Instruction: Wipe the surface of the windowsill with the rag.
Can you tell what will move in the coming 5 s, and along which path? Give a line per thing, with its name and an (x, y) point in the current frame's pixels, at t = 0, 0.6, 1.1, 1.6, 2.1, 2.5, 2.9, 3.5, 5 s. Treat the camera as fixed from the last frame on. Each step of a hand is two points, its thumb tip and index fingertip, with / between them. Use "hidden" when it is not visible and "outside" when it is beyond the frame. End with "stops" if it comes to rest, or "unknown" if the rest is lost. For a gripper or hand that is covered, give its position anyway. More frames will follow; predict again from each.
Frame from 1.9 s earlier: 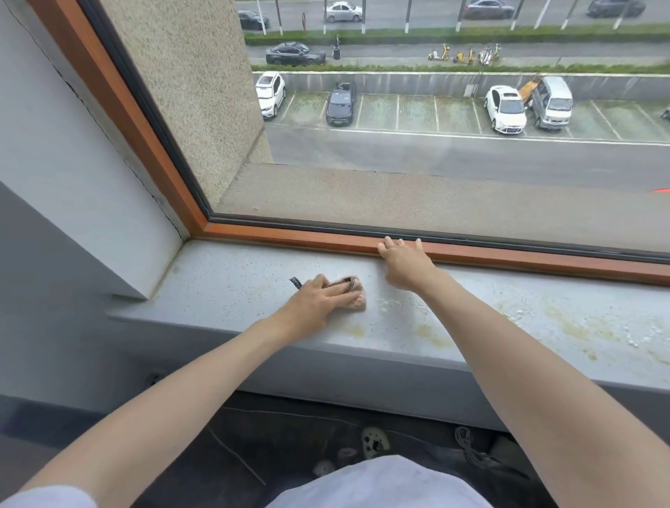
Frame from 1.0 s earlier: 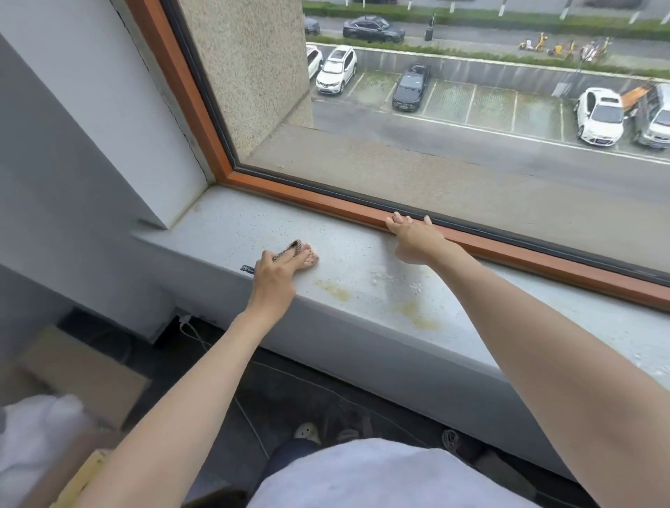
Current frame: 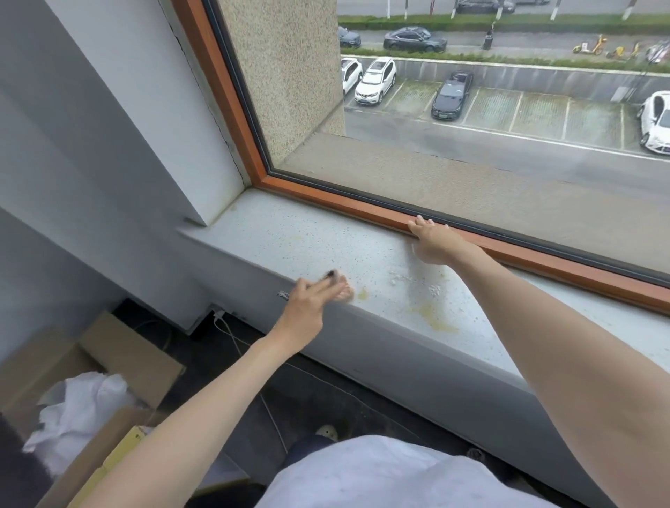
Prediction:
small pinkish rag with dark trim: (338, 284) (353, 268) (378, 281) (388, 285) (372, 265) (379, 250) (389, 251) (407, 268) (407, 305)
left hand: (312, 299)/(341, 278) (334, 273)/(353, 256) (350, 295)/(384, 271) (355, 294)/(390, 278) (345, 272)/(374, 255) (354, 255)/(383, 238) (366, 258)/(398, 244) (381, 267)/(416, 258) (369, 311)/(410, 300)
right hand: (423, 238)/(413, 219) (422, 245)/(412, 222) (421, 241)/(410, 220) (423, 254)/(411, 231) (416, 254)/(403, 231) (412, 249)/(401, 227) (407, 250)/(402, 226) (474, 276)/(456, 240) (480, 273)/(462, 241)

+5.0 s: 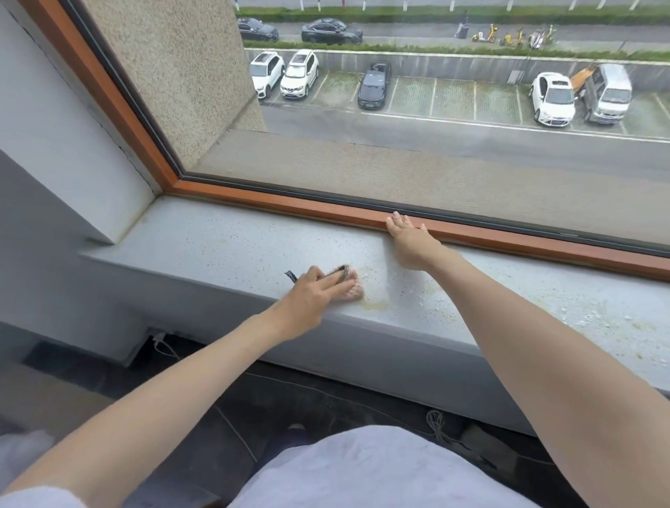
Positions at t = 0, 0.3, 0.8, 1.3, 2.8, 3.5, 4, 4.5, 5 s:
small pinkish rag with dark trim: (349, 284) (331, 271) (359, 294) (353, 288) (354, 266) (363, 287) (341, 252) (359, 243) (372, 259)
left hand: (312, 297)/(351, 278) (301, 299)/(331, 270) (323, 310)/(363, 292) (315, 297)/(356, 287) (329, 276)/(359, 262) (329, 290)/(369, 280) (316, 263)/(346, 241) (337, 258)/(370, 234) (342, 267)/(379, 253)

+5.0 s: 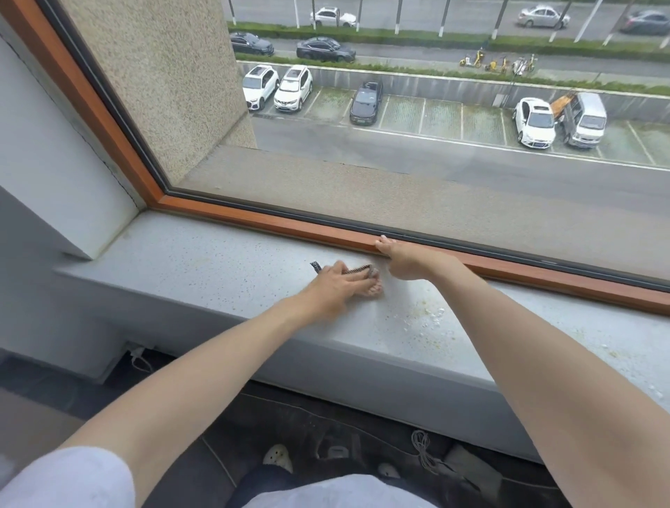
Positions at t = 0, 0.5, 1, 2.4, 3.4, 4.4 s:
small pinkish rag with dark trim: (370, 281) (363, 255) (387, 253) (408, 274) (421, 308) (444, 338)
left hand: (339, 289)/(377, 275) (334, 268)/(369, 244) (372, 265)/(391, 240) (378, 282)/(415, 264) (401, 338)/(421, 296) (402, 349)/(448, 331)
right hand: (398, 258)/(378, 234) (460, 269)/(436, 239) (463, 263)/(436, 232) (456, 265)/(439, 239) (477, 270)/(450, 242) (482, 279)/(452, 251)

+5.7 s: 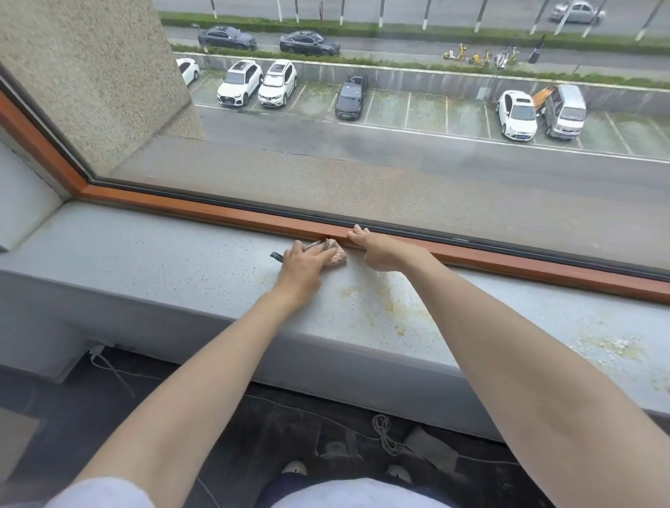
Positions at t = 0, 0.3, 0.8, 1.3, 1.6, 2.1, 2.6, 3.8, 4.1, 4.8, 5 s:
small pinkish rag with dark trim: (332, 252) (343, 271) (343, 254) (356, 261) (325, 252) (333, 275) (352, 318) (356, 290) (346, 257) (372, 257) (387, 270)
left hand: (306, 265)/(335, 240) (309, 280)/(351, 263) (313, 262)/(348, 243) (338, 268)/(365, 252) (294, 263)/(329, 243) (305, 290)/(339, 261) (314, 345)/(356, 320) (333, 306)/(365, 284) (315, 266)/(347, 243) (343, 256)/(380, 251) (356, 276)/(391, 273)
right hand: (381, 252)/(353, 228) (379, 253)/(352, 228) (413, 254)/(385, 220) (407, 256)/(389, 224) (402, 252)/(387, 223) (397, 252)/(384, 226) (400, 257)/(387, 229) (402, 268)/(385, 239) (416, 262)/(389, 233) (412, 247)/(388, 221) (410, 245)/(386, 219)

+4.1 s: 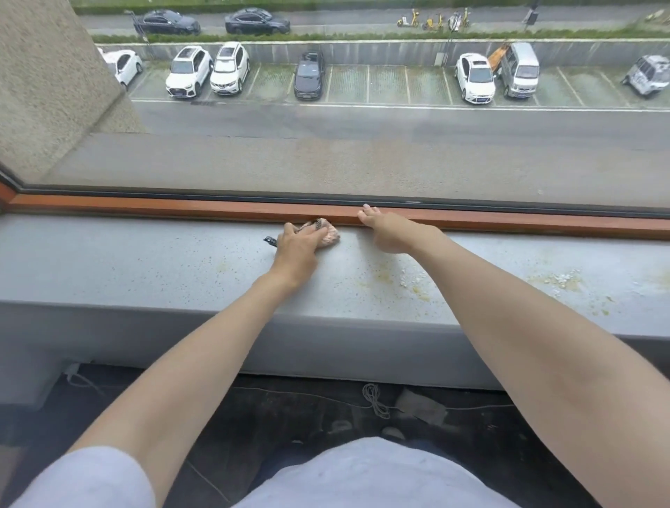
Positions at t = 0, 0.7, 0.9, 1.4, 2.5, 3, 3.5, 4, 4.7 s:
small pinkish rag with dark trim: (326, 233) (350, 229) (366, 240) (360, 241) (352, 240) (341, 221) (346, 229) (369, 259) (342, 266)
left hand: (298, 246)/(325, 219) (323, 232)/(357, 223) (338, 250)/(370, 242) (327, 239)/(362, 239) (316, 247)/(353, 240) (312, 232)/(344, 214) (324, 246)/(350, 219) (339, 272)/(373, 249) (312, 286)/(342, 256)
right hand: (391, 228)/(363, 204) (386, 214)/(361, 193) (384, 213)/(359, 191) (382, 210)/(358, 186) (419, 226)/(405, 189) (399, 236)/(408, 198) (400, 231)/(407, 201) (416, 238)/(407, 206) (421, 241)/(405, 208)

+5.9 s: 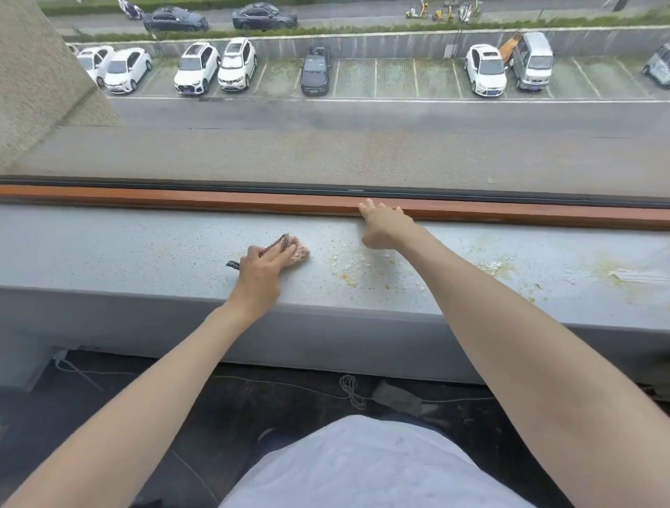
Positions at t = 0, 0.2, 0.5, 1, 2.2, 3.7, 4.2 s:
small pinkish rag with dark trim: (292, 250) (320, 263) (311, 227) (335, 227) (357, 235) (387, 311) (388, 308)
left hand: (260, 274)/(291, 240) (292, 280)/(325, 250) (295, 240)/(313, 214) (312, 237)/(344, 224) (329, 244)/(361, 231) (349, 316)/(389, 301) (353, 307)/(391, 296)
right hand: (378, 231)/(363, 201) (370, 230)/(363, 200) (381, 230)/(369, 195) (416, 229)/(398, 197) (415, 214)/(394, 191) (419, 241)/(404, 216) (424, 249)/(407, 223)

